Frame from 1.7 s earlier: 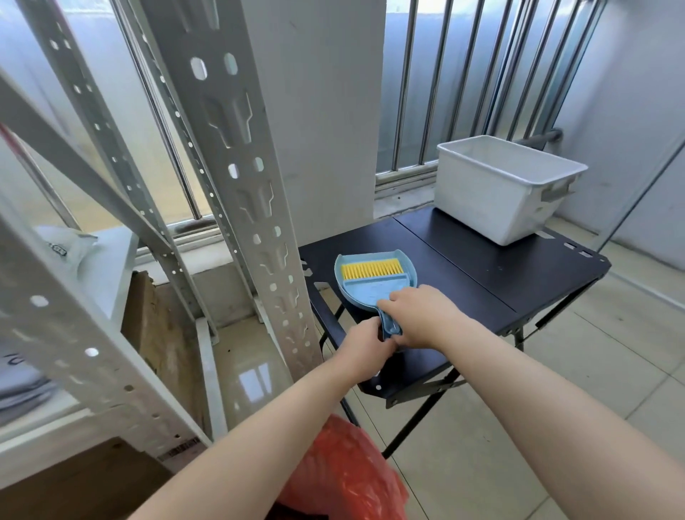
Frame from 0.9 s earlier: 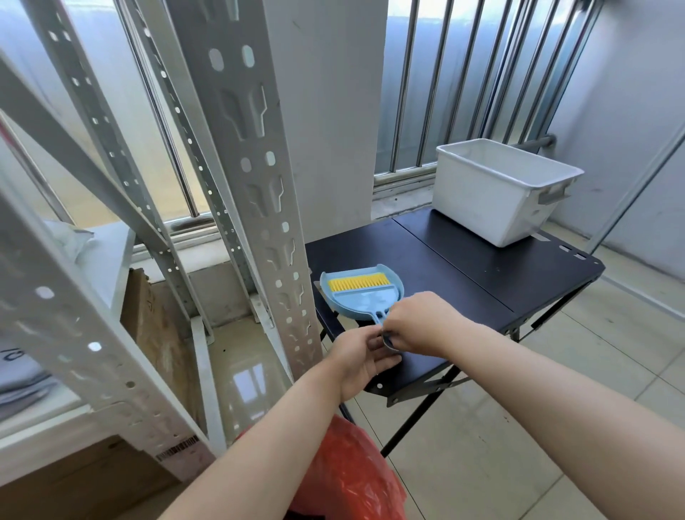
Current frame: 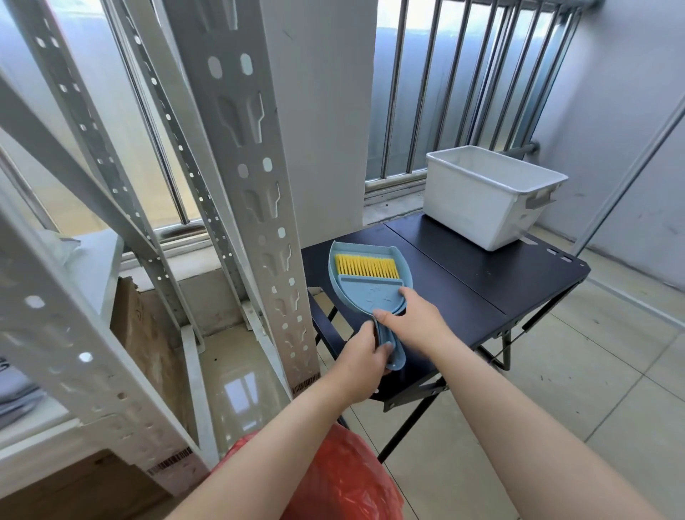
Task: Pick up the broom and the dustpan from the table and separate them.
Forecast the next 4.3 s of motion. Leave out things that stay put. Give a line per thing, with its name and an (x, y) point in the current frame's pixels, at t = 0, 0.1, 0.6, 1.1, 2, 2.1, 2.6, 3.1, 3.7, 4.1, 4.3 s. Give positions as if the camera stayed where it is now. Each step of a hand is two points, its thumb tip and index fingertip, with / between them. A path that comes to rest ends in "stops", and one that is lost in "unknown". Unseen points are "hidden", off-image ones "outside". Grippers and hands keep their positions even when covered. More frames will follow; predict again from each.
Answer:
small blue brush with yellow bristles: (370, 282) (374, 279) (403, 286) (391, 284) (374, 287) (380, 293) (408, 292) (435, 290) (393, 274) (388, 270) (402, 262)
small blue dustpan: (370, 280) (374, 277) (380, 276) (387, 282) (373, 287) (379, 291) (399, 261) (403, 263) (347, 280) stops
left hand: (388, 341)/(396, 328) (389, 342)/(400, 321) (378, 344)/(395, 332) (376, 364)/(388, 320) (405, 370)/(400, 328) (399, 370)/(405, 341) (387, 318)/(386, 323) (390, 317)/(390, 318) (375, 319)/(382, 322) (372, 310)/(367, 327) (383, 314)/(362, 320)
right hand: (374, 308)/(399, 286) (380, 312)/(401, 285) (379, 335)/(386, 347) (373, 335)/(385, 330) (385, 350)/(394, 351) (385, 348)/(394, 351) (402, 305)/(390, 306) (408, 311)/(401, 307) (405, 305)/(394, 307) (400, 302)/(389, 302) (414, 300)/(402, 299)

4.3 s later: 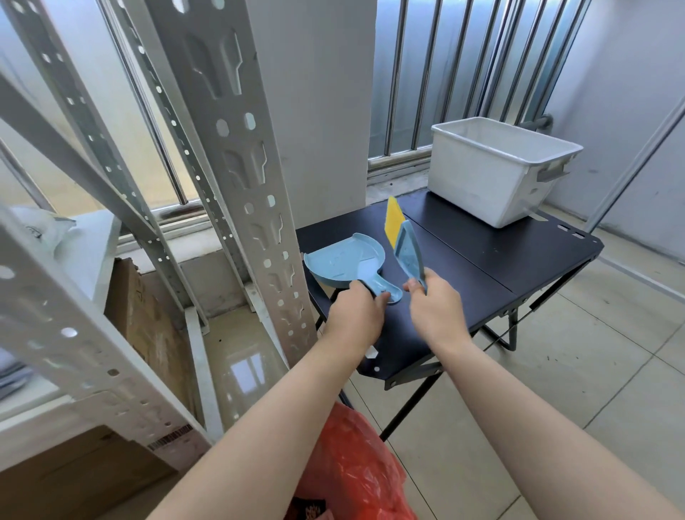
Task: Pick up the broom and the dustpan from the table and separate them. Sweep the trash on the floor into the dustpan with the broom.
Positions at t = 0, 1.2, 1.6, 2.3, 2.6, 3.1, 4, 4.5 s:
small blue brush with yellow bristles: (404, 238) outside outside outside outside outside outside outside
left hand: (384, 292)/(363, 298) outside outside outside outside outside outside outside
right hand: (416, 277)/(403, 276) outside unknown

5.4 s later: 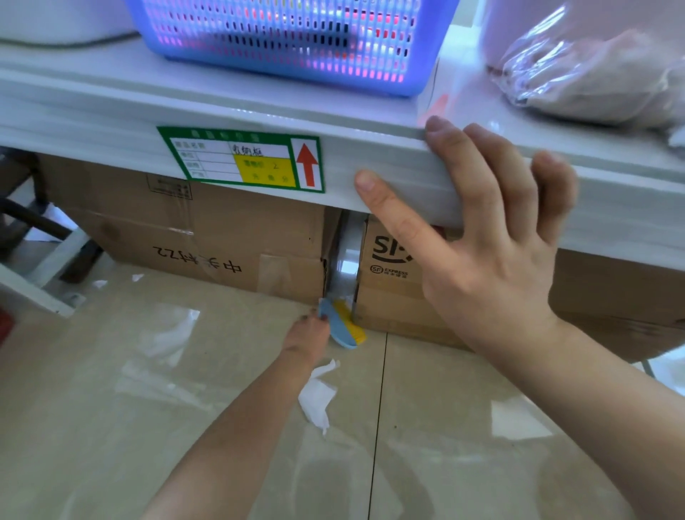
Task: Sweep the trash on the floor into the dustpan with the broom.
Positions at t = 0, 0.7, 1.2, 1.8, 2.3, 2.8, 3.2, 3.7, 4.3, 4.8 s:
small blue brush with yellow bristles: (340, 323) (311, 337) (318, 325) (162, 340) (40, 275) (80, 271) (71, 294) (65, 281) (146, 296) (128, 288)
left hand: (315, 324)/(320, 311) (285, 404)/(289, 378) (297, 363)/(287, 366) (174, 409)/(181, 375) outside outside outside outside outside outside
right hand: (427, 186)/(375, 159) (441, 186)/(375, 158) (362, 359)/(333, 348) (191, 358)/(173, 374) (78, 283)/(72, 300) (109, 273)/(112, 282) (97, 296)/(97, 304) (88, 269)/(88, 270) (166, 292)/(176, 288) (147, 281)/(159, 276)

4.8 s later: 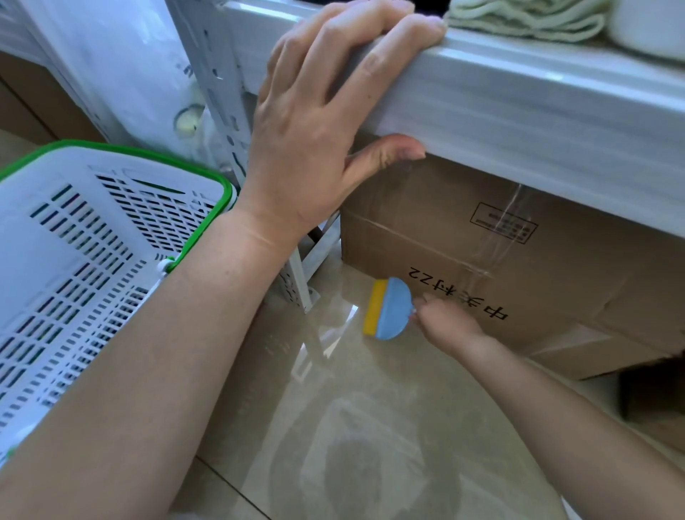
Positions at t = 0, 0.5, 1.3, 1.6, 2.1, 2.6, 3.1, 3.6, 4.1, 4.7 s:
small blue brush with yellow bristles: (387, 309) (456, 348) (527, 385) (585, 435) (537, 389) (674, 512) (642, 464) outside outside outside
tiny white paper scrap: hidden hidden hidden hidden hidden (636, 426) (682, 451) outside outside outside
left hand: (433, 128)/(410, 16) (450, 143)/(414, 31) (620, 179)/(604, 68) (649, 197)/(637, 76) outside outside outside outside unknown
right hand: (414, 309)/(417, 303) (498, 353)/(490, 351) (569, 394)/(566, 394) (650, 461)/(633, 452) (583, 414)/(575, 400) outside outside/(679, 492) outside outside outside

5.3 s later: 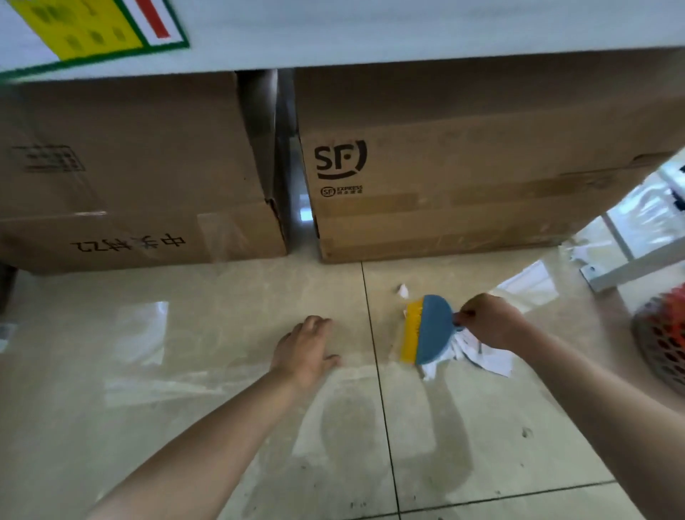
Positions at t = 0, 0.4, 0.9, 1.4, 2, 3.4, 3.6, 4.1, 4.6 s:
small blue brush with yellow bristles: (427, 330) (483, 305) (547, 326) (572, 319) (635, 241) (648, 225) (647, 229) (640, 231) (601, 259)
long crumpled white tissue: (433, 361) (435, 351) (441, 351) (463, 362) (540, 348) stops
playing card: hidden (422, 319) (429, 321) (454, 329) hidden (480, 327) stops
folded white paper piece: (488, 356) (498, 350) (498, 350) (488, 353) (504, 352) stops
left hand: (342, 351)/(333, 317) (407, 305)/(409, 280) (426, 337)/(418, 309) (461, 331)/(453, 305) (656, 267)/(652, 294) (613, 239)/(608, 234) (577, 272)/(598, 254) (604, 236)/(635, 217) (571, 260)/(570, 230)
right hand: (457, 317)/(469, 333) (522, 307)/(529, 330) (579, 331)/(576, 330) (613, 318)/(607, 316) (636, 285)/(628, 270) outside outside outside outside

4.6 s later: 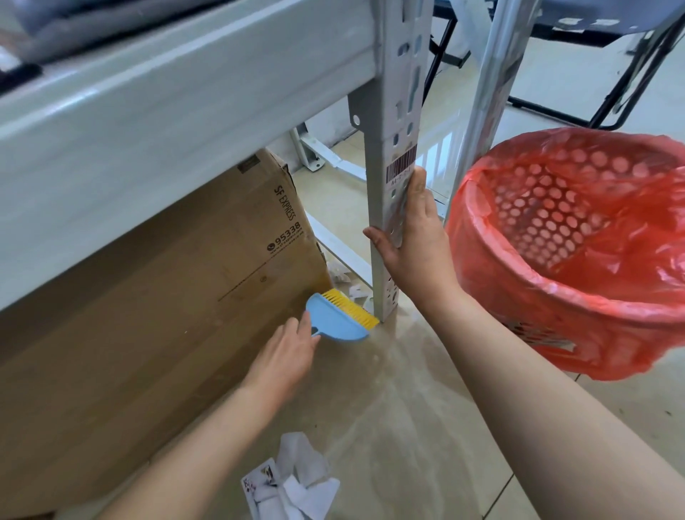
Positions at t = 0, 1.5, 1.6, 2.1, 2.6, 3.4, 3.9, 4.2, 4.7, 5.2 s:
small blue brush with yellow bristles: (341, 316) (350, 285) (348, 290) (346, 335) (352, 313) (340, 327) (314, 364) (335, 339) (316, 388) (313, 350)
small crumpled white tissue: (359, 294) (359, 294) (359, 294) (359, 294) (363, 301) (365, 321) (354, 364) (349, 371) (312, 422) (313, 421)
left hand: (316, 338)/(302, 307) (328, 287)/(327, 278) (331, 292)/(326, 277) (321, 332)/(318, 323) (336, 323)/(327, 309) (320, 338)/(306, 332) (287, 370)/(270, 366) (307, 352)/(288, 353) (289, 404)/(278, 394) (293, 372)/(285, 365)

